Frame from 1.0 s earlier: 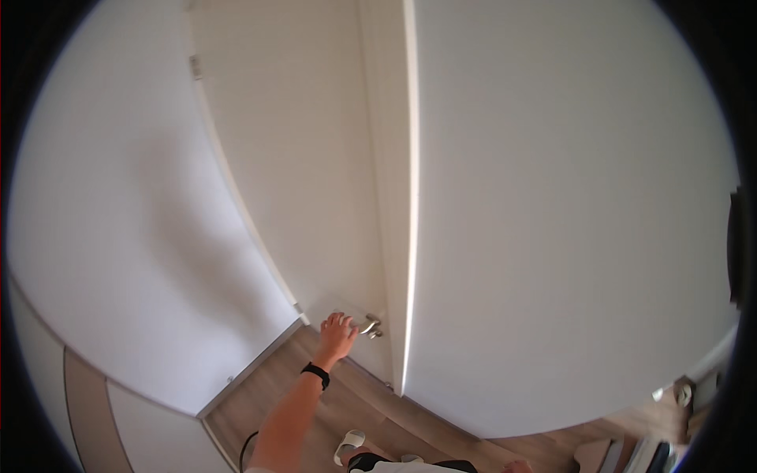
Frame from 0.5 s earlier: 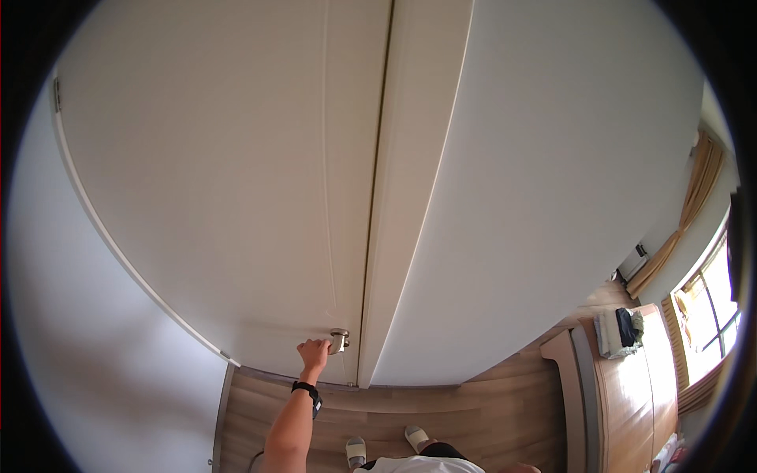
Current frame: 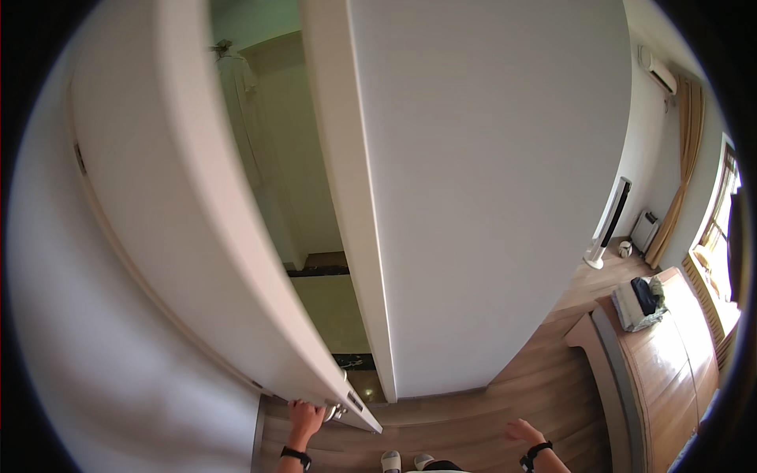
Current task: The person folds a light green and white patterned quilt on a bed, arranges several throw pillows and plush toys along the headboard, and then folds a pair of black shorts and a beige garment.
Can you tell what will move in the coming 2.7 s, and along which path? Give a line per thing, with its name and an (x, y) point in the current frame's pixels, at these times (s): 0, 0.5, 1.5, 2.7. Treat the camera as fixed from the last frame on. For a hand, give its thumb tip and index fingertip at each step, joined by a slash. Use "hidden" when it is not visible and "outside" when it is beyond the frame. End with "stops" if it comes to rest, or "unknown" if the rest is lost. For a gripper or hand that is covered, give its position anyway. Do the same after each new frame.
cream door with silver lever handle: (177, 219) (110, 321) (150, 349) hidden
left hand: (322, 407)/(315, 410) outside (267, 369)/(275, 377) (357, 177)/(356, 170)
right hand: (506, 435)/(507, 438) (489, 449)/(487, 448) (352, 363)/(357, 368) (366, 243)/(364, 247)

